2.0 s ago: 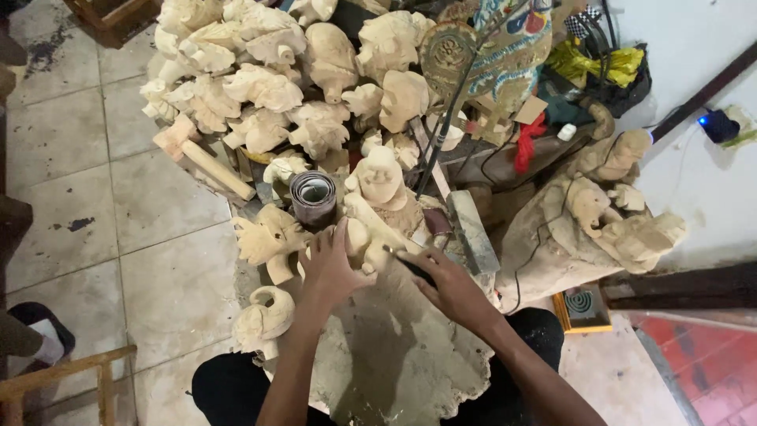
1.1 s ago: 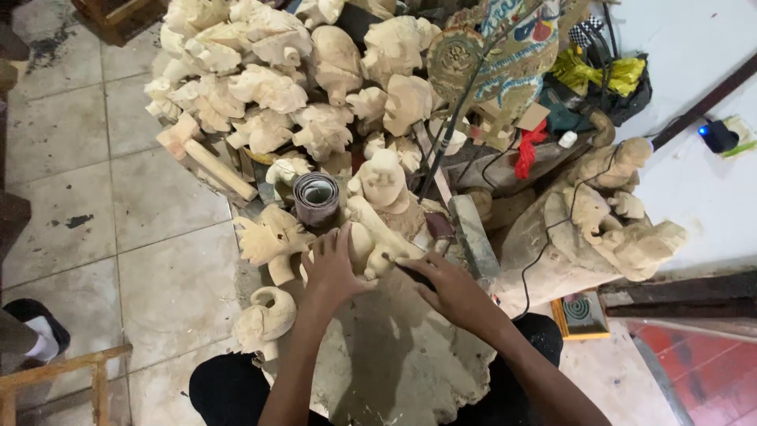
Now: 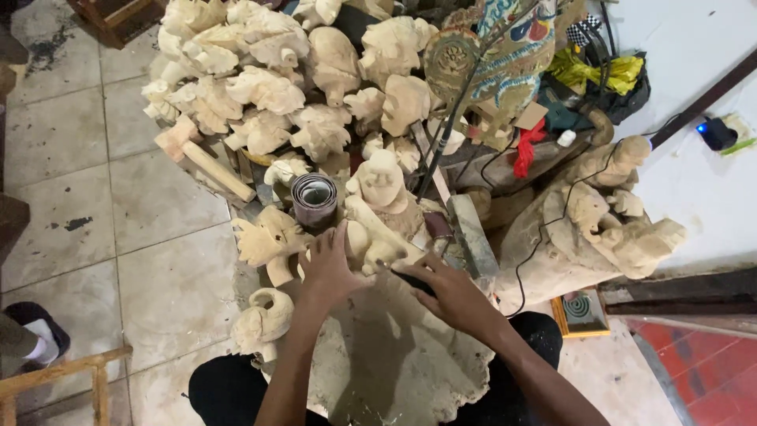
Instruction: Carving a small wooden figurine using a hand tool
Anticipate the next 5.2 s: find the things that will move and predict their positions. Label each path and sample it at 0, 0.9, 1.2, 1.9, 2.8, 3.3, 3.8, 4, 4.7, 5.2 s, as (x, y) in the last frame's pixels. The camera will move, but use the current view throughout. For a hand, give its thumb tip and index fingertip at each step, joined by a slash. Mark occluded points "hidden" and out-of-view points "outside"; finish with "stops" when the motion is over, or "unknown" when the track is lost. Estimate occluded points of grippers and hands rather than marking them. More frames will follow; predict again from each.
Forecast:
right hand: (413, 290)/(397, 271) (411, 292)/(398, 272) (412, 289)/(399, 270) (406, 294)/(399, 275) (409, 285)/(401, 265) (412, 279)/(400, 256) (409, 279)/(395, 256) (408, 283)/(393, 260) (410, 281)/(398, 262) (412, 278)/(399, 260)

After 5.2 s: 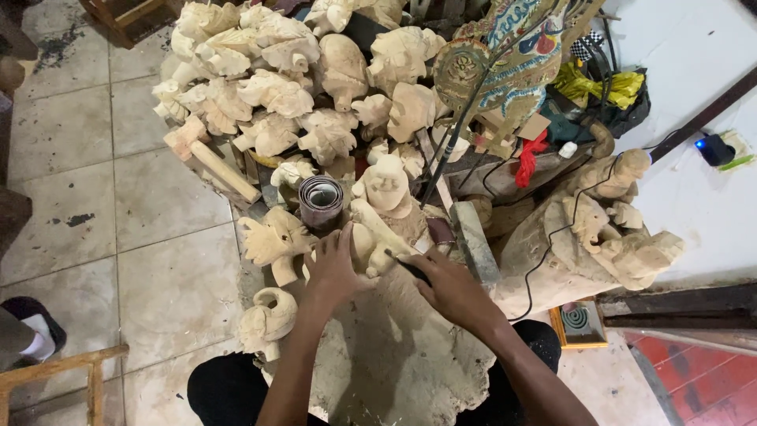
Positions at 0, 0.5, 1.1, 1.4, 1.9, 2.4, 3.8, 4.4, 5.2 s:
black corded rotary carving tool: (419, 273) (419, 268) (415, 275) (413, 277) (413, 281) (418, 273) (419, 293) (421, 280) (417, 291)

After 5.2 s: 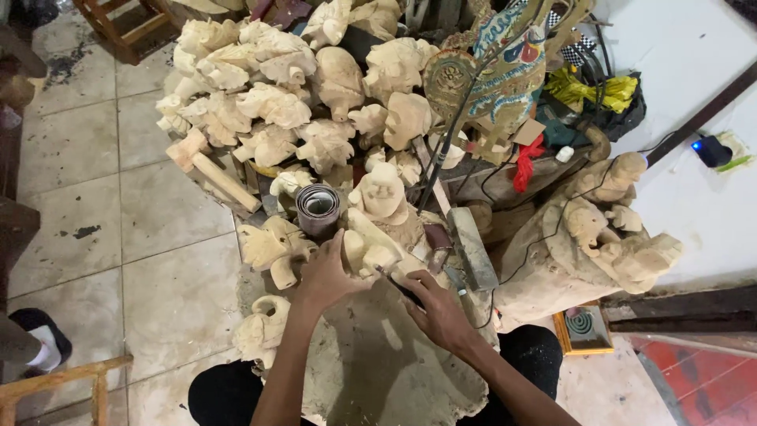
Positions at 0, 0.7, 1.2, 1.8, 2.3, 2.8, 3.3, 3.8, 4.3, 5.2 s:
black corded rotary carving tool: (412, 296) (410, 297) (421, 275) (421, 269) (423, 270) (425, 268) (416, 279) (407, 283) stops
left hand: (377, 282)/(341, 231) (377, 283)/(341, 229) (381, 283)/(343, 229) (372, 299)/(334, 242) (355, 288)/(331, 242) (361, 275)/(336, 238) (346, 272)/(329, 240) (343, 285)/(320, 245) (350, 276)/(345, 229) (351, 276)/(345, 229)
right hand: (407, 298)/(398, 284) (405, 299)/(395, 285) (414, 282)/(408, 257) (417, 276)/(413, 247) (420, 275)/(417, 249) (422, 272)/(418, 247) (407, 280)/(400, 263) (401, 286)/(393, 274) stops

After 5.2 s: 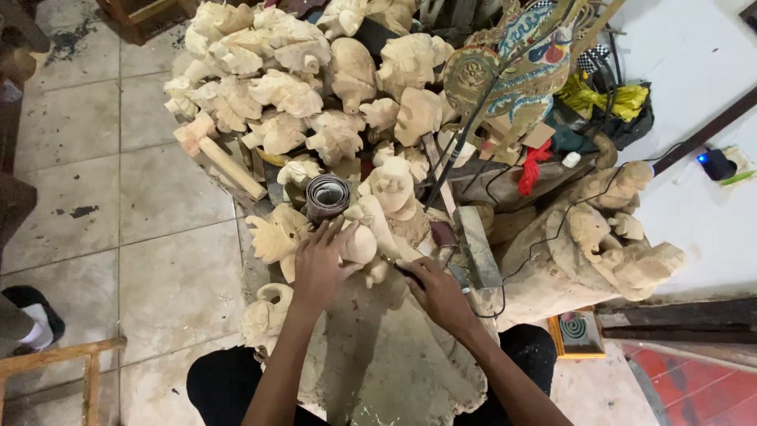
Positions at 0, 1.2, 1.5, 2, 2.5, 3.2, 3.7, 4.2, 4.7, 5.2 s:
black corded rotary carving tool: (413, 277) (414, 276) (413, 284) (416, 286) (415, 281) (414, 274) (413, 273) (409, 270) (412, 267) (420, 257)
right hand: (404, 279)/(400, 270) (407, 280)/(400, 269) (407, 286)/(397, 276) (408, 290)/(400, 278) (406, 282)/(399, 272) (406, 278)/(398, 265) (406, 278)/(399, 269) (404, 278)/(396, 266) (405, 278)/(397, 267) (414, 264)/(405, 253)

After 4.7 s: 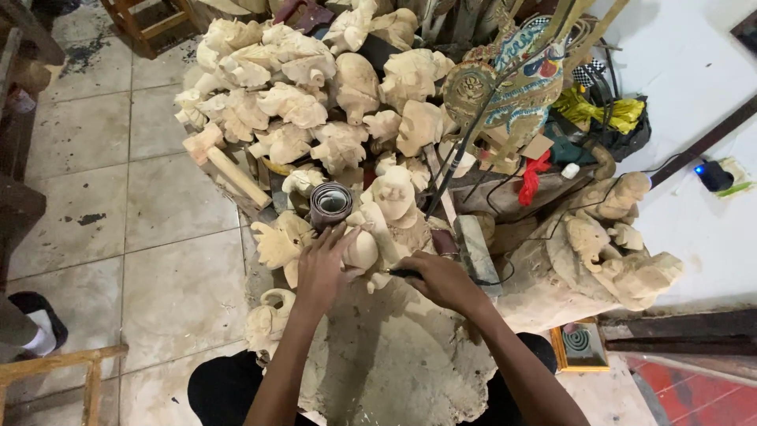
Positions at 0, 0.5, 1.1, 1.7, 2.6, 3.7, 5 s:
black corded rotary carving tool: (412, 273) (420, 264) (422, 261) (423, 261) (426, 272) (429, 273) (429, 266)
right hand: (405, 283)/(397, 273) (414, 270)/(405, 259) (417, 268)/(410, 260) (414, 269)/(407, 260) (420, 277)/(416, 272) (426, 277)/(419, 271) (426, 270)/(419, 267)

